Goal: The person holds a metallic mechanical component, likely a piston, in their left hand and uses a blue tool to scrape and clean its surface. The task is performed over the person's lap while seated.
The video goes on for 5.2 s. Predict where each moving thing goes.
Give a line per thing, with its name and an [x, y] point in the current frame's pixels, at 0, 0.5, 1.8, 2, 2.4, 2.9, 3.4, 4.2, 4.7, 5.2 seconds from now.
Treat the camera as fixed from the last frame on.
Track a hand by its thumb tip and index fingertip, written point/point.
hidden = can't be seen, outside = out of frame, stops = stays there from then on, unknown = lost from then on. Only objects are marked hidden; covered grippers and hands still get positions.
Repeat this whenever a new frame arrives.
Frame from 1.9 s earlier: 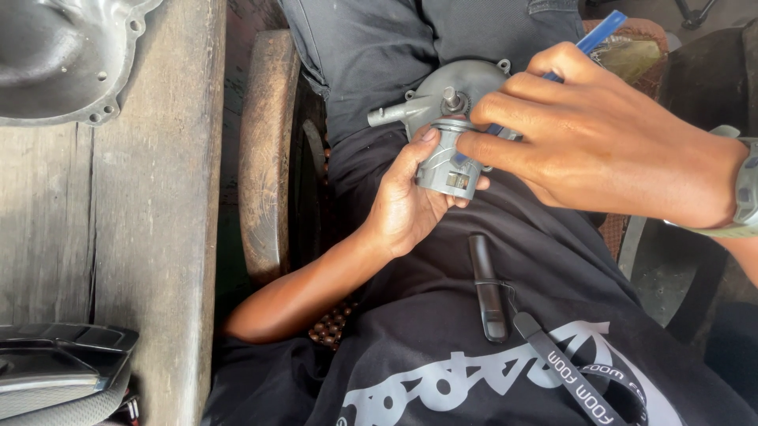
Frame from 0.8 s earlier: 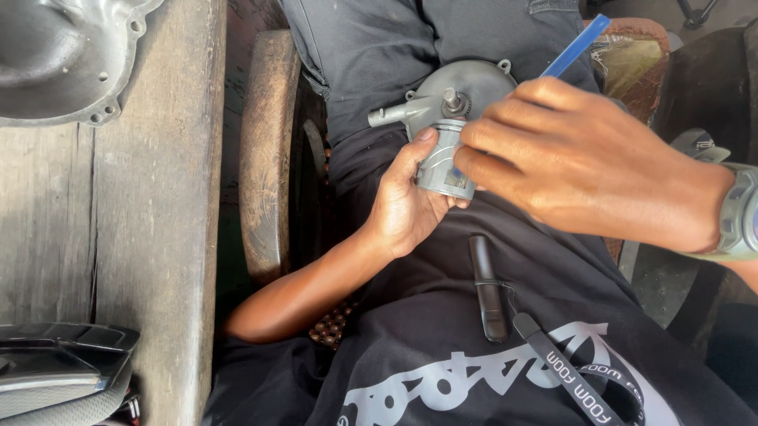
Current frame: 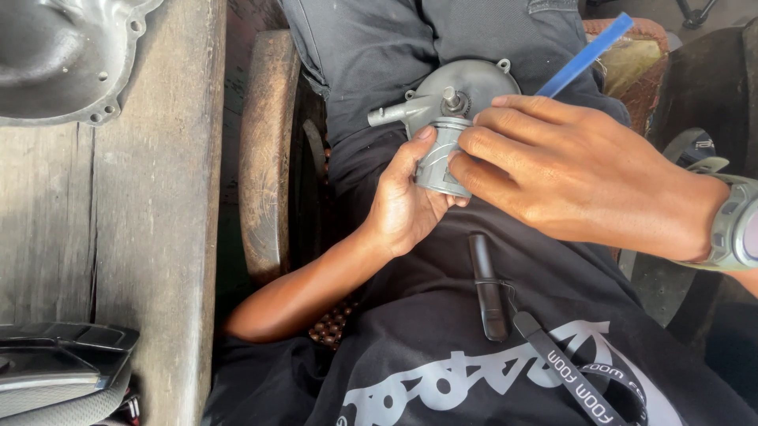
blue scraper blade: [551, 89] [534, 78] [534, 84] [535, 80] [536, 81] [537, 82] [540, 78] [536, 95] stops

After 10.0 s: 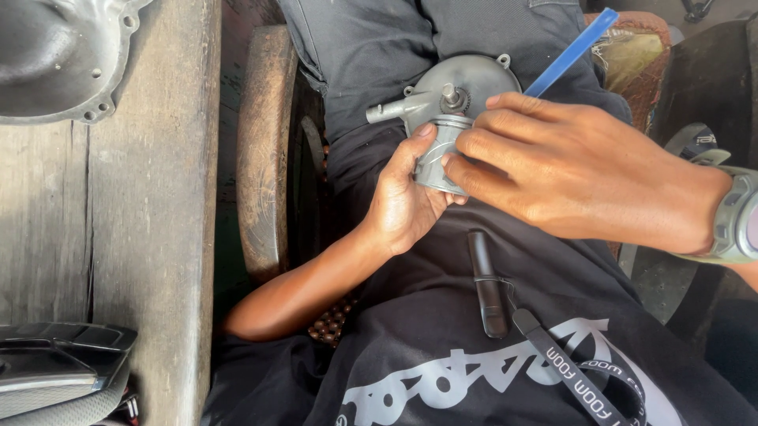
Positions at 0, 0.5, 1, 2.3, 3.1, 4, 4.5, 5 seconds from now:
grey metal piston: [438, 154] [438, 154] [438, 154] [448, 146] [440, 153] [452, 140] [452, 142] [449, 146]
left hand: [432, 127]/[459, 137] [432, 127]/[459, 139] [431, 128]/[458, 141] [437, 130]/[448, 150] [421, 131]/[456, 136] [439, 134]/[467, 114] [444, 136]/[467, 141] [439, 133]/[474, 129]

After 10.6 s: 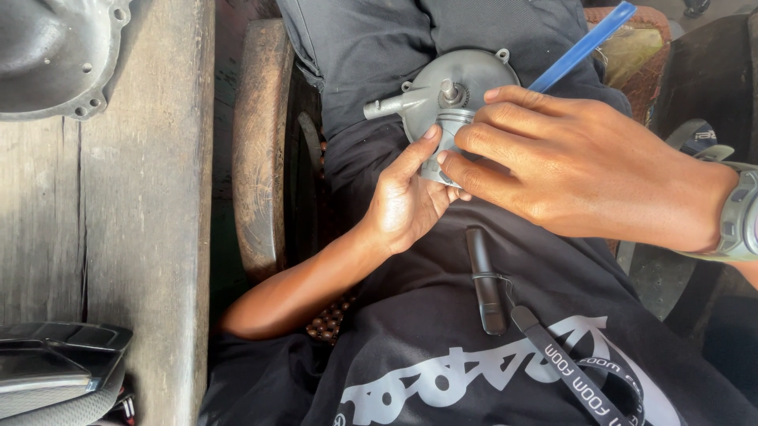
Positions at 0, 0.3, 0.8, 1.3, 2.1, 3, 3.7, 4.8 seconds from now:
blue scraper blade: [545, 80] [545, 81] [547, 77] [548, 76] [551, 71] [552, 70] [570, 124] [643, 326]
left hand: [438, 128]/[470, 134] [437, 129]/[469, 134] [437, 128]/[468, 134] [436, 128]/[468, 137] [435, 129]/[466, 133] [434, 128]/[465, 135] [433, 129]/[481, 127] [433, 127]/[488, 127]
right hand: [479, 155]/[460, 160] [479, 153]/[461, 160] [480, 155]/[461, 157] [480, 154]/[464, 157] [481, 150]/[464, 149] [482, 147]/[461, 147] [492, 216]/[467, 213] outside

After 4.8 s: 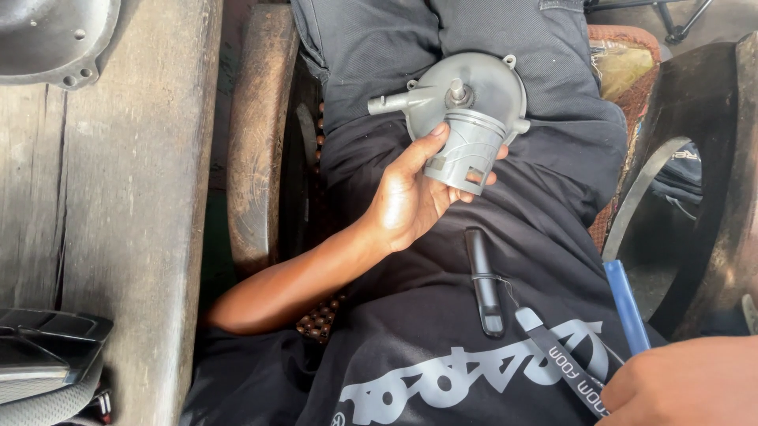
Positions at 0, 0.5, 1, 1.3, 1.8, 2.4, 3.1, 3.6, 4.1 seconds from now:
blue scraper blade: [634, 331] [608, 308] [592, 292] [609, 270] [597, 200] [588, 188] [617, 93] [623, 71] [618, 73]
left hand: [444, 126]/[495, 131] [443, 127]/[495, 131] [444, 128]/[495, 132] [444, 126]/[496, 132] [445, 124]/[497, 132] [444, 125]/[496, 131] [443, 127]/[479, 138] [443, 127]/[489, 137] [442, 128]/[480, 135]
right hand: outside outside/[620, 425] outside/[599, 411] outside/[578, 407] [516, 369]/[526, 319] [507, 305]/[493, 287] [500, 152]/[509, 143] [498, 131]/[511, 131] [502, 138]/[488, 136]

